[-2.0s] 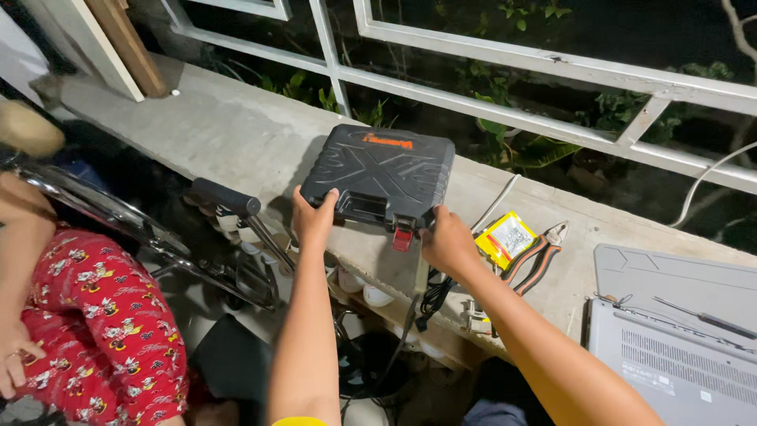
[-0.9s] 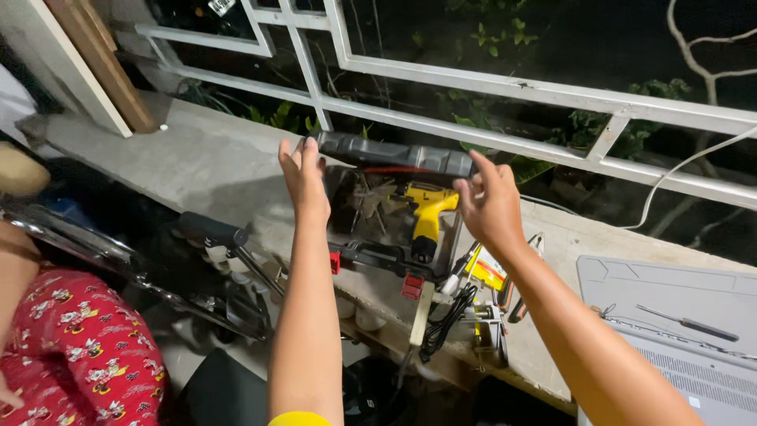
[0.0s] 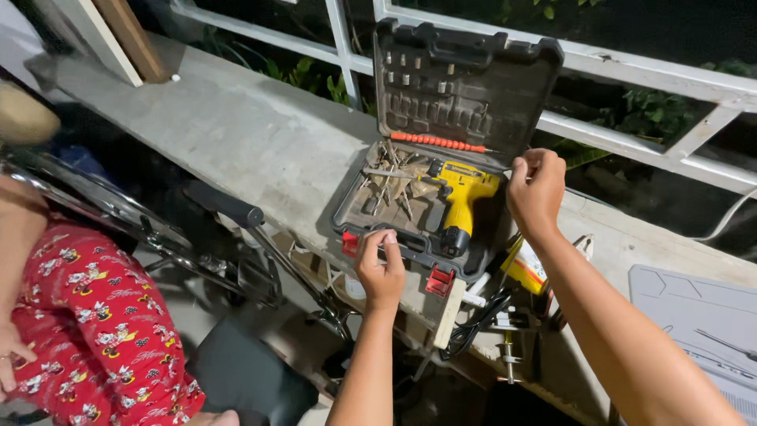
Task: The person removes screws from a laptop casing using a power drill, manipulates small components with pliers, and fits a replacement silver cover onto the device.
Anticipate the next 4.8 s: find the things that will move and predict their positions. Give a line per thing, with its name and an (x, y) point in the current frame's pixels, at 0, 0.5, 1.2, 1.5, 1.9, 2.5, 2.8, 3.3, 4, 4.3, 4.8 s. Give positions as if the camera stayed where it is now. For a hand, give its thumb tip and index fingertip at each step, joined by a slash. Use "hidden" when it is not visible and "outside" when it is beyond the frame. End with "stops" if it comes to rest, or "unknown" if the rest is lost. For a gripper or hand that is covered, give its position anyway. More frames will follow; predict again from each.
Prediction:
yellow cordless drill: (462, 195) (462, 195) (462, 195) (462, 195) (466, 187) (470, 188) (481, 192) (540, 248) (527, 278) (505, 251) (493, 244)
long thick metal bit: (389, 173) (381, 192) (370, 216) (375, 218) (375, 218) (375, 218) (375, 218) hidden hidden hidden hidden
left hand: (387, 234)/(392, 233) (394, 234)/(399, 235) (389, 237)/(396, 244) (391, 237)/(399, 244) (392, 237)/(400, 243) (423, 242)/(417, 238) (405, 237)/(405, 232) (415, 228)/(409, 215) (386, 224)/(388, 215) (368, 210)/(371, 201) (368, 199)/(369, 197)
right hand: (521, 161)/(532, 158) (401, 193)/(399, 159) (392, 238)/(390, 231) (420, 221)/(415, 220) (441, 223)/(450, 202) (443, 213)/(468, 183) (460, 214)/(488, 197) (515, 280)/(500, 263) (488, 289)/(490, 293) (470, 261)/(471, 268) (463, 253)/(463, 258)

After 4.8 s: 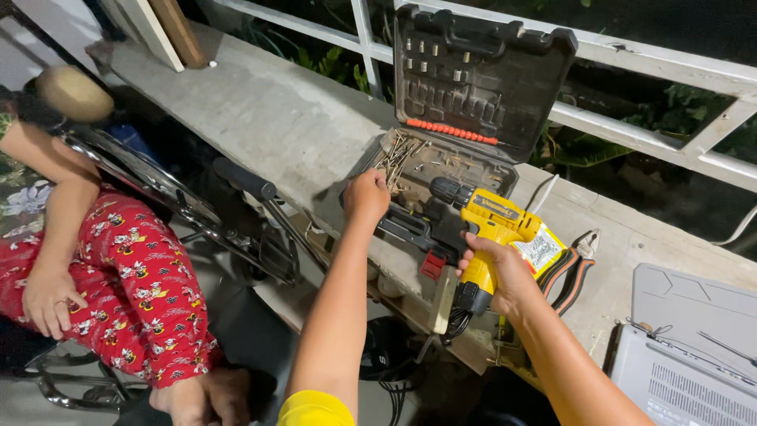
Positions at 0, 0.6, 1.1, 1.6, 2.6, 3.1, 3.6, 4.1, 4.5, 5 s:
yellow cordless drill: (492, 228) (471, 218) (510, 200) (484, 187) (482, 188) (481, 186) (482, 187) (482, 185) (485, 183) (488, 184)
left hand: (382, 183)/(384, 182) (382, 191)/(383, 190) (402, 178)/(399, 171) (390, 179)/(389, 180) (391, 175)/(390, 165) (392, 186)/(390, 171) (406, 201)/(401, 184) (387, 164)/(390, 163) (397, 145)/(393, 149) (401, 154)/(401, 155)
right hand: (466, 237)/(466, 243) (446, 243)/(453, 245) (494, 206)/(489, 209) (465, 204)/(468, 207) stops

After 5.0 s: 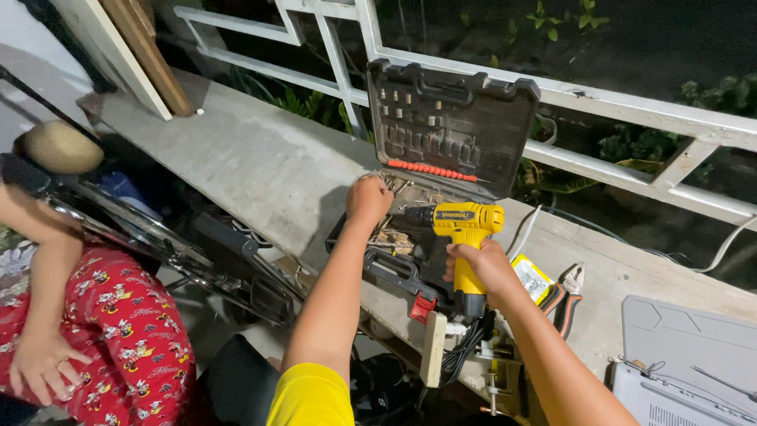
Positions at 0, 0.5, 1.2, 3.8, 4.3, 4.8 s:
yellow cordless drill: (466, 228) (496, 244) outside hidden hidden outside
thin twist drill bit: hidden (414, 200) (625, 345) outside outside outside
left hand: (384, 194)/(384, 195) (404, 193)/(401, 189) (626, 342)/(642, 351) outside outside outside
right hand: (447, 248)/(449, 252) (475, 258)/(471, 269) outside unknown

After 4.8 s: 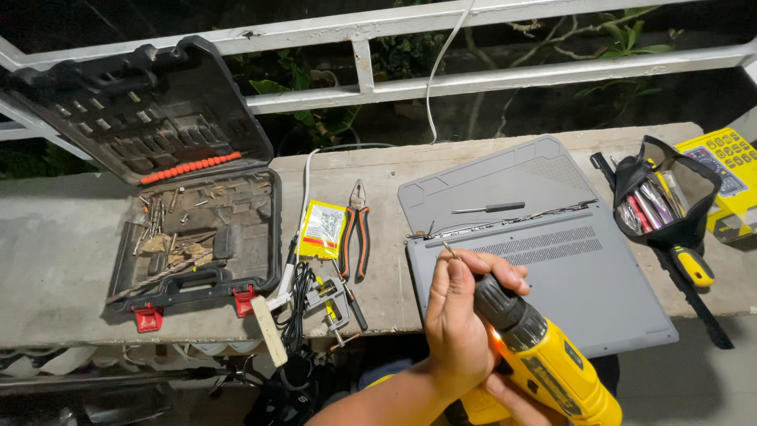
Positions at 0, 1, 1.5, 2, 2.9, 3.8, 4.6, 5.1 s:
yellow cordless drill: (554, 367) (497, 317) (491, 321) (490, 331) (544, 290) (538, 265) (533, 236) (535, 230)
thin twist drill bit: (452, 252) (406, 234) (385, 239) (378, 242) (442, 236) (438, 231) stops
left hand: (457, 263)/(482, 272) (472, 236)/(476, 248) (432, 232)/(425, 244) (423, 237)/(424, 258) (410, 232)/(414, 225) (415, 229)/(421, 235) (419, 226)/(420, 235) (414, 232)/(408, 242)
right hand: outside/(519, 383) (469, 343)/(456, 332) (452, 347)/(435, 342) (447, 352)/(443, 322) (524, 324)/(522, 316) (517, 296)/(519, 298) (517, 263)/(519, 267) (518, 259)/(525, 266)

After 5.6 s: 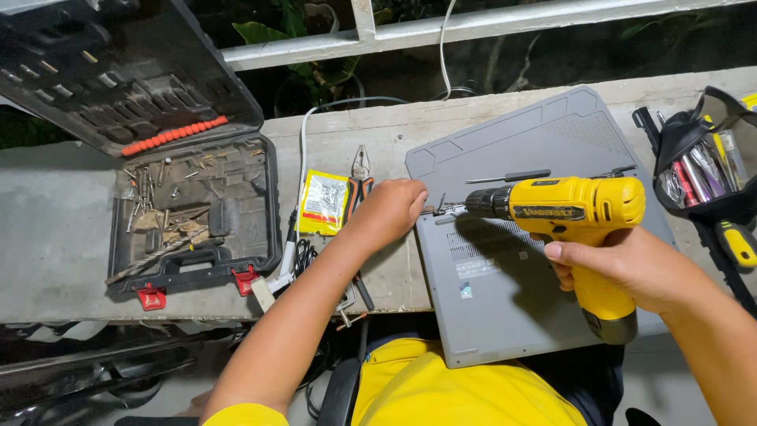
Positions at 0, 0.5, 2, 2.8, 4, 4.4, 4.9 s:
yellow cordless drill: (569, 219) (562, 214) (581, 196) outside outside outside outside
thin twist drill bit: (452, 204) (450, 208) (463, 183) outside outside outside outside
left hand: (423, 195)/(413, 206) (419, 206)/(415, 215) (417, 216)/(424, 209) (436, 212)/(434, 211) (469, 232)/(461, 207) (465, 257)/(457, 231) (479, 268)/(473, 240)
right hand: (549, 251)/(551, 255) (541, 248)/(549, 257) (558, 235)/(580, 260) outside outside outside outside

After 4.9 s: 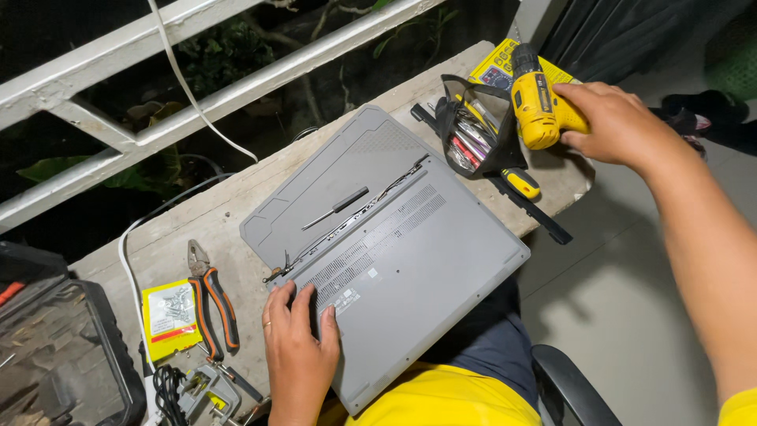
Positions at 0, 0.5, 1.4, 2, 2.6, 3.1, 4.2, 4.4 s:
yellow cordless drill: (541, 108) (521, 95) (519, 85) (519, 85) (519, 85) (519, 85) hidden hidden
thin twist drill bit: (518, 35) (474, 34) (461, 28) (461, 28) hidden hidden hidden hidden
gray laptop: (400, 282) (400, 282) (400, 282) (400, 282) (398, 271) (400, 271) (423, 194) (428, 183)
small black-handled screwdriver: (337, 207) (337, 207) (337, 207) (337, 207) (339, 206) (339, 197) (262, 281) (253, 278)
left hand: (327, 310)/(310, 287) (327, 308)/(310, 286) (329, 302)/(308, 284) (317, 325)/(297, 301) (337, 229)/(335, 219) (312, 220)/(329, 220) (248, 300)/(255, 278) (250, 291)/(254, 273)
right hand: (567, 140)/(556, 86) (566, 100)/(529, 65) (541, 158)/(538, 115) (505, 290)/(511, 283) (413, 314)/(416, 291) (410, 315)/(418, 285) (445, 273)/(457, 257) (452, 265)/(454, 256)

